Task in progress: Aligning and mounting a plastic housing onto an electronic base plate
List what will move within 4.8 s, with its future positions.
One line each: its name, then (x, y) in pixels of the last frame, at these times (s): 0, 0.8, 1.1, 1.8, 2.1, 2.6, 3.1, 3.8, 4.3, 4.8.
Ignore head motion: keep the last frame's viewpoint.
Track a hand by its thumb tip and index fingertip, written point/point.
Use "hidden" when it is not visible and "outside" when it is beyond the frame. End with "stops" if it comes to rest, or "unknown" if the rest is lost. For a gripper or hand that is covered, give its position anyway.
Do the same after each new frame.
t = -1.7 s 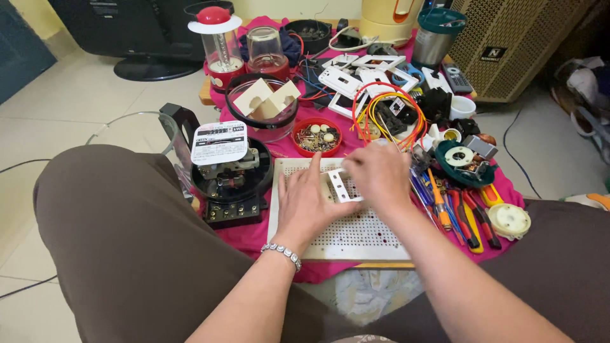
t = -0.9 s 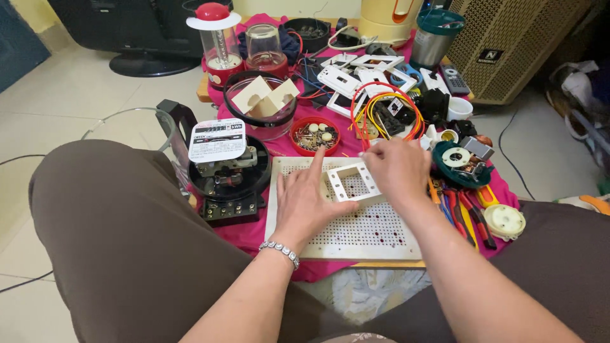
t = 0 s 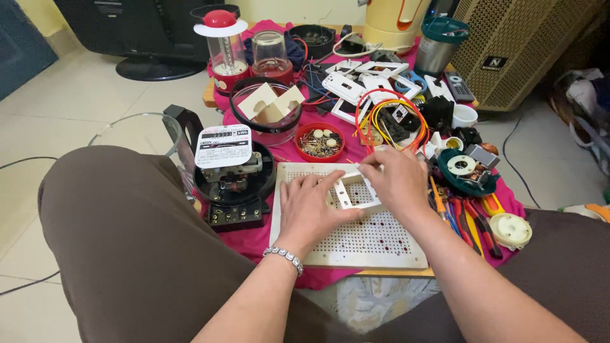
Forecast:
cream plastic electrical housing box: (356, 190) (355, 190) (351, 189) (358, 190) (358, 189) (356, 187) (358, 187) (361, 170) (349, 176) (350, 179)
small white wiping wad: hidden hidden (402, 183) (367, 173) (374, 198) (371, 195) (367, 180) (383, 167) (337, 139) (345, 154)
left hand: (365, 212)/(339, 172) (366, 210)/(338, 173) (352, 210)/(327, 168) (367, 210)/(345, 170) (365, 210)/(345, 169) (362, 207)/(341, 168) (367, 208)/(343, 167) (378, 193)/(347, 144) (370, 194)/(339, 142) (373, 198)/(342, 145)
right hand: (361, 167)/(364, 166) (371, 183)/(373, 185) (404, 190)/(404, 186) (368, 173)/(370, 170) (379, 200)/(380, 197) (377, 200)/(379, 197) (371, 183)/(372, 180) (384, 176)/(384, 165) (348, 140)/(349, 136) (353, 155)/(353, 155)

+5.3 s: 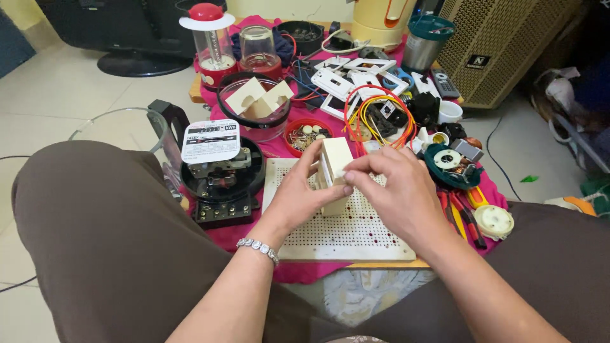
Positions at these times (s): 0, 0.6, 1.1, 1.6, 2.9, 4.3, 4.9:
cream plastic electrical housing box: (335, 171) (338, 173) (339, 172) (347, 175) (335, 198) stops
small white wiping wad: (343, 173) (353, 171) (340, 132) (345, 132) (341, 159) (329, 171) (341, 175)
left hand: (351, 193)/(324, 141) (352, 193)/(326, 142) (353, 192)/(323, 141) (368, 195)/(342, 138) (306, 153)/(333, 164) (305, 149)/(333, 167) (321, 148)/(333, 168)
right hand: (350, 175)/(350, 172) (359, 179)/(359, 169) (344, 136)/(344, 130) (349, 137)/(346, 131) (350, 167)/(345, 161) (334, 179)/(333, 171) (344, 185)/(348, 180)

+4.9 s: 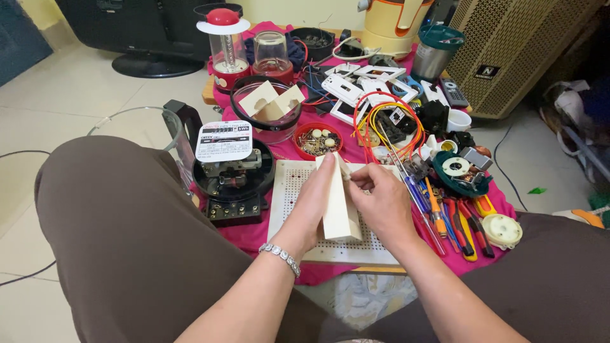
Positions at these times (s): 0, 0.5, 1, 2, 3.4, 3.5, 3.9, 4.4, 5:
cream plastic electrical housing box: (339, 201) (346, 205) (347, 205) (341, 198) (343, 201) (347, 203) (339, 198) (336, 196) (354, 193)
small white wiping wad: (347, 176) hidden hidden hidden hidden (359, 168) (366, 169) (374, 170) (384, 171)
left hand: (328, 149)/(339, 169) (354, 163)/(335, 149) (363, 165)/(341, 141) (342, 155)/(328, 139) (340, 157)/(333, 143) (347, 159)/(341, 141) (338, 152)/(330, 134) (343, 155)/(333, 129) (315, 144)/(344, 159)
right hand: (350, 186)/(353, 182) (352, 185)/(354, 187) (356, 183)/(355, 185) (350, 183)/(348, 169) (350, 188)/(357, 175) (354, 172)/(361, 166) (349, 191)/(351, 185) (341, 205)/(344, 202) (376, 179)/(373, 166)

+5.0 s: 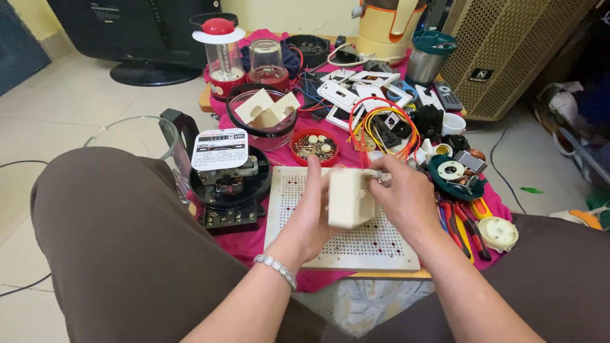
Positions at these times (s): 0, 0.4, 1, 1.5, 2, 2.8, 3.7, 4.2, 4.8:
cream plastic electrical housing box: (350, 197) (349, 217) (348, 217) (343, 209) (345, 207) (347, 207) (351, 213) (351, 215) (351, 210)
small white wiping wad: (379, 175) (350, 174) (343, 173) (352, 186) (354, 190) (364, 176) (346, 168) (342, 170) (369, 177)
left hand: (310, 150)/(340, 164) (342, 179)/(344, 177) (333, 178)/(343, 184) (330, 170)/(327, 168) (336, 172)/(325, 168) (336, 169)/(330, 167) (337, 175)/(335, 171) (336, 175)/(337, 171) (342, 172)/(335, 167)
right hand: (372, 183)/(369, 170) (360, 185)/(356, 168) (346, 183)/(345, 171) (355, 195)/(358, 187) (357, 193)/(362, 187) (369, 178)/(369, 178) (352, 172)/(352, 170) (347, 174)/(347, 170) (372, 174)/(372, 170)

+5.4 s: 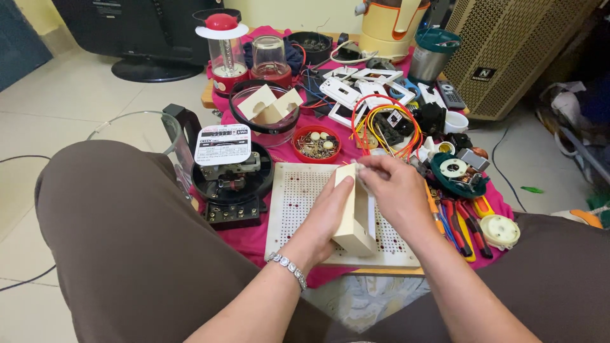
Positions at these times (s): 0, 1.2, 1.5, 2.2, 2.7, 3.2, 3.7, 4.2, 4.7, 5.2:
cream plastic electrical housing box: (355, 212) (352, 200) (344, 187) (339, 178) (338, 179) (333, 181) (331, 184) (332, 183) (342, 180) (341, 178)
small white wiping wad: (359, 168) (364, 159) (364, 153) (355, 154) (355, 158) (327, 158) (320, 162) (324, 162) (349, 152) (355, 157)
left hand: (348, 173)/(339, 168) (365, 180)/(344, 155) (352, 188)/(343, 150) (361, 182)/(335, 143) (356, 187)/(342, 154) (358, 191)/(341, 164) (351, 190)/(341, 164) (353, 191)/(342, 170) (355, 189)/(343, 158) (354, 190)/(343, 159)
right hand: (358, 176)/(359, 165) (367, 163)/(367, 157) (371, 159)/(368, 150) (362, 162)/(360, 155) (363, 164)/(361, 158) (336, 159)/(335, 156) (329, 166)/(328, 162) (334, 164)/(335, 163) (355, 156)/(356, 148) (362, 161)/(362, 159)

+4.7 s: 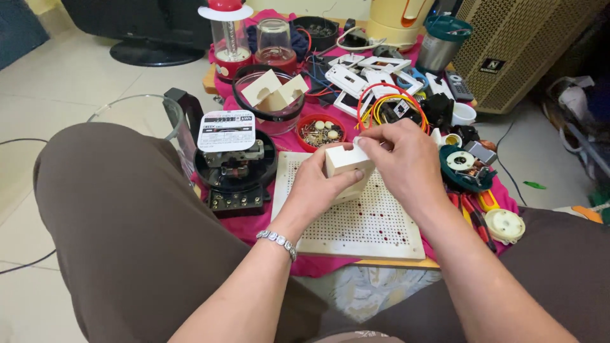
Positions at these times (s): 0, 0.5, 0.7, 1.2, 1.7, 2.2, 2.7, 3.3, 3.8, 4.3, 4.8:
cream plastic electrical housing box: (349, 170) (348, 168) (340, 168) (353, 168) (351, 170) (352, 170) (338, 169) (340, 168) (340, 167) (333, 168) (332, 168)
small white wiping wad: (357, 141) (364, 146) (345, 156) (376, 147) (366, 146) (362, 146) hidden hidden hidden hidden hidden
right hand: (364, 145)/(365, 137) (370, 150)/(371, 148) (351, 160)/(353, 161) (376, 138)/(379, 141) (375, 154)/(370, 141) (368, 149)/(369, 143) (347, 162)/(346, 156) (351, 165)/(354, 160) (355, 159)/(358, 157) (338, 159)/(339, 155) (339, 162)/(340, 159)

